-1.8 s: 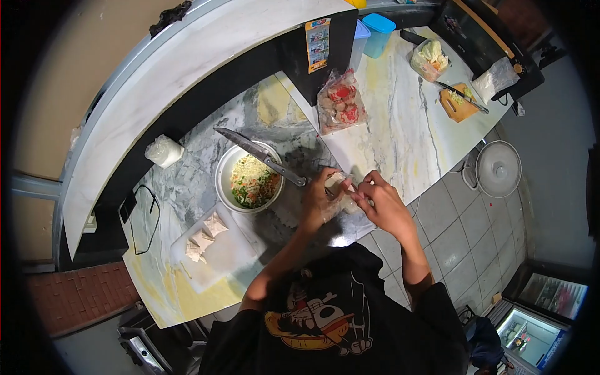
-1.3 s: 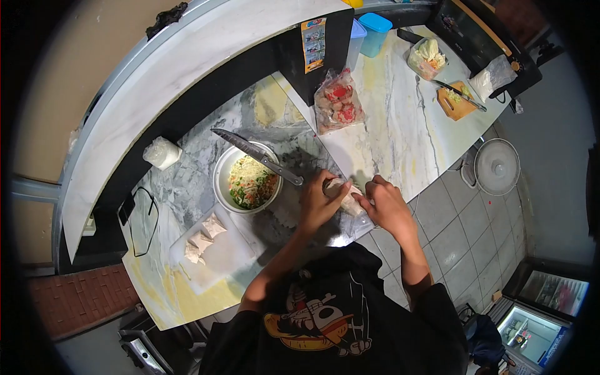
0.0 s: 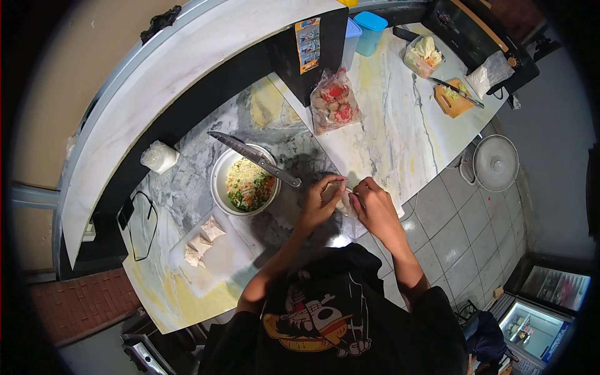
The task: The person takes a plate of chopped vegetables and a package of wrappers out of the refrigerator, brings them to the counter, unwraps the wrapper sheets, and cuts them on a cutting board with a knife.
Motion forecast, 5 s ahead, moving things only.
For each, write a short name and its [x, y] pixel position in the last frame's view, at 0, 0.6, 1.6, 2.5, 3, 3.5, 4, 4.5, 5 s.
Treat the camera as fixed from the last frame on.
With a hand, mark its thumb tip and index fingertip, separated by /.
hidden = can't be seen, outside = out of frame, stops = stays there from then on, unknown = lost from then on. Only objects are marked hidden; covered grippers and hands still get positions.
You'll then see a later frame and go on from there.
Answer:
right hand: [354, 198]/[356, 193] [349, 193]/[352, 190] [350, 194]/[356, 194] [354, 190]/[351, 189] [351, 191]/[350, 188] [350, 195]/[352, 191] [348, 210]/[357, 200] [351, 199]/[359, 197] [348, 201]/[354, 196]

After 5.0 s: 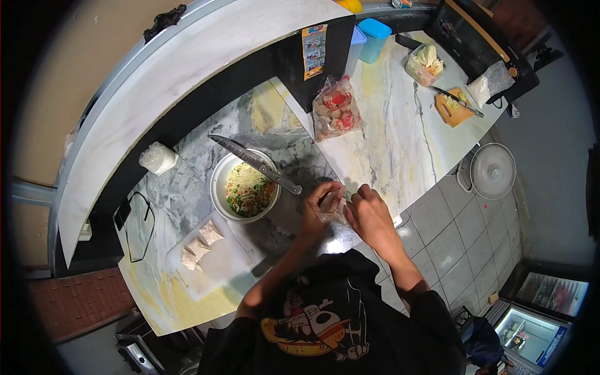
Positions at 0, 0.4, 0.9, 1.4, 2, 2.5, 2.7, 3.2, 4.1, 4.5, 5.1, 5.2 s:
clear plastic bag of wrappers: [336, 209] [336, 209] [335, 210] [335, 209] [335, 210] [335, 209] [336, 209] [339, 210] [341, 210] [343, 210] [348, 214] [350, 215]
left hand: [341, 195]/[339, 185] [342, 196]/[339, 185] [342, 197]/[340, 184] [342, 199]/[340, 185] [341, 197]/[340, 185] [340, 200]/[339, 185] [341, 201]/[340, 184] [345, 201]/[342, 183] [345, 199]/[341, 185] [345, 199]/[342, 185] [346, 211]/[348, 202] [348, 211]/[349, 201]
right hand: [349, 209]/[355, 204] [352, 211]/[355, 204] [352, 211]/[354, 205] [352, 211]/[355, 204] [353, 208]/[355, 202] [351, 208]/[353, 204] [353, 208]/[353, 201] [355, 204]/[353, 199] stops

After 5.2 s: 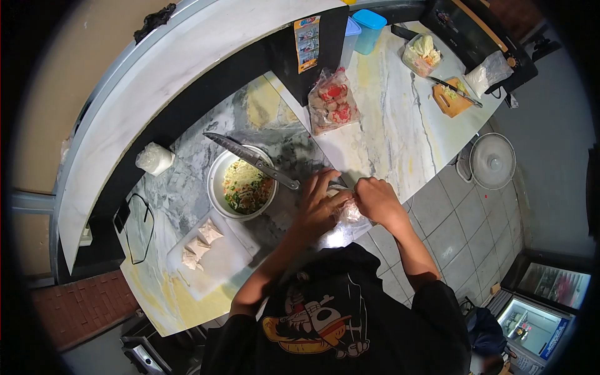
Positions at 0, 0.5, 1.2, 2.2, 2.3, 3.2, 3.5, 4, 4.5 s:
left hand: [347, 205]/[348, 195] [344, 222]/[348, 196] [342, 213]/[349, 198] [340, 219]/[346, 191] [340, 218]/[345, 192] [344, 221]/[334, 180] [339, 214]/[338, 184] [330, 195]/[340, 190] [327, 193]/[336, 189]
right hand: [357, 197]/[362, 195] [364, 198]/[361, 198] [361, 198]/[360, 196] [352, 193]/[353, 193] [350, 193]/[352, 192] [360, 194]/[355, 192] [354, 196]/[351, 191] [360, 204]/[364, 199] [365, 209]/[365, 205]

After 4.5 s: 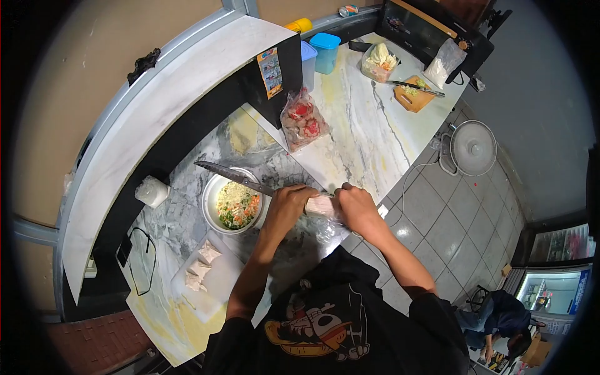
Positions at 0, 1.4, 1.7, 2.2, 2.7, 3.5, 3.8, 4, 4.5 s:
clear plastic bag of wrappers: [328, 209] [324, 204] [318, 193] [267, 143] [247, 116] stops
square stack of wrapper sheets: [317, 204] [249, 162] [210, 180] [212, 209] [215, 211] [189, 293] [171, 314] [190, 295] [230, 286]
left hand: [305, 195]/[313, 190] [234, 162]/[239, 151] [181, 197]/[203, 164] [175, 224]/[194, 181] [175, 217]/[196, 181] [168, 309]/[166, 285] [152, 328]/[151, 304] [168, 303]/[181, 288] [209, 291]/[203, 280]
right hand: [344, 205]/[342, 201] [332, 217]/[330, 189] [322, 197]/[322, 176] [262, 136]/[269, 119] [248, 120]/[253, 107] [245, 251]/[240, 243] [225, 272]/[223, 266] [219, 285]/[219, 278] [234, 290]/[232, 284]

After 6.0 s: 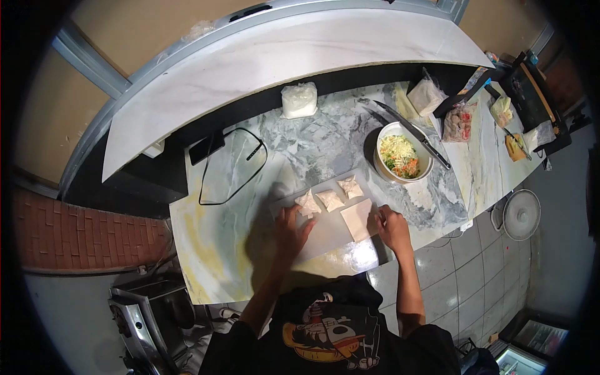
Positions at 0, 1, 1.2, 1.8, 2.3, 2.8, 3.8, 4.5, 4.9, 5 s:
small pale scrap: hidden hidden hidden hidden hidden hidden [302, 213] [405, 200] [417, 195] [417, 196]
left hand: [314, 224]/[302, 207] [310, 224]/[307, 219] [310, 224]/[307, 219] [314, 225]/[310, 220] [318, 224]/[316, 217] [316, 223]/[313, 217] [303, 221]/[299, 216] [405, 201]/[402, 196] [414, 193]/[413, 191] [415, 193]/[413, 192]
right hand: [377, 217]/[382, 213] [364, 222]/[366, 217] [362, 222]/[363, 218] [359, 223]/[359, 219] [370, 220]/[369, 217] [376, 214]/[375, 211] [390, 210]/[389, 206] [407, 203]/[406, 200] [422, 197]/[422, 196] [423, 196]/[424, 196]

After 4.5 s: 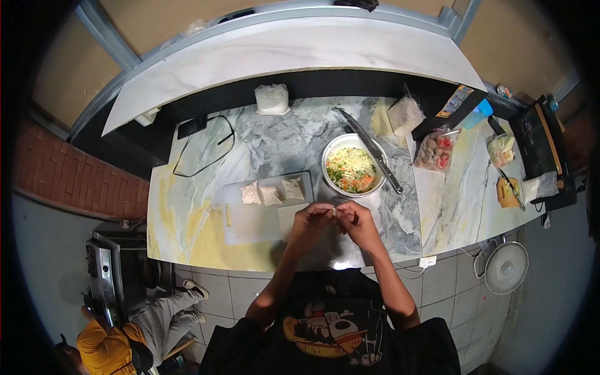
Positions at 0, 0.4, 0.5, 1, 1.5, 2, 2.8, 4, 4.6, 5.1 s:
small pale scrap: [334, 212] [351, 211] [352, 212] [360, 204] [352, 199] [357, 202] [355, 212] [305, 238] [309, 244] [316, 234]
left hand: [331, 213]/[332, 207] [346, 207]/[349, 206] [348, 207]/[350, 208] [356, 204]/[358, 200] [350, 198]/[352, 196] [354, 200]/[356, 196] [350, 210]/[354, 207] [301, 242]/[309, 233] [305, 238]/[314, 235] [315, 230]/[320, 235]
right hand: [337, 216]/[336, 212] [357, 215]/[357, 213] [358, 214]/[359, 213] [362, 206]/[362, 205] [355, 205]/[356, 201] [359, 203]/[359, 200] [361, 216]/[362, 212] [304, 251]/[302, 243] [306, 254]/[307, 241] [319, 250]/[319, 240]

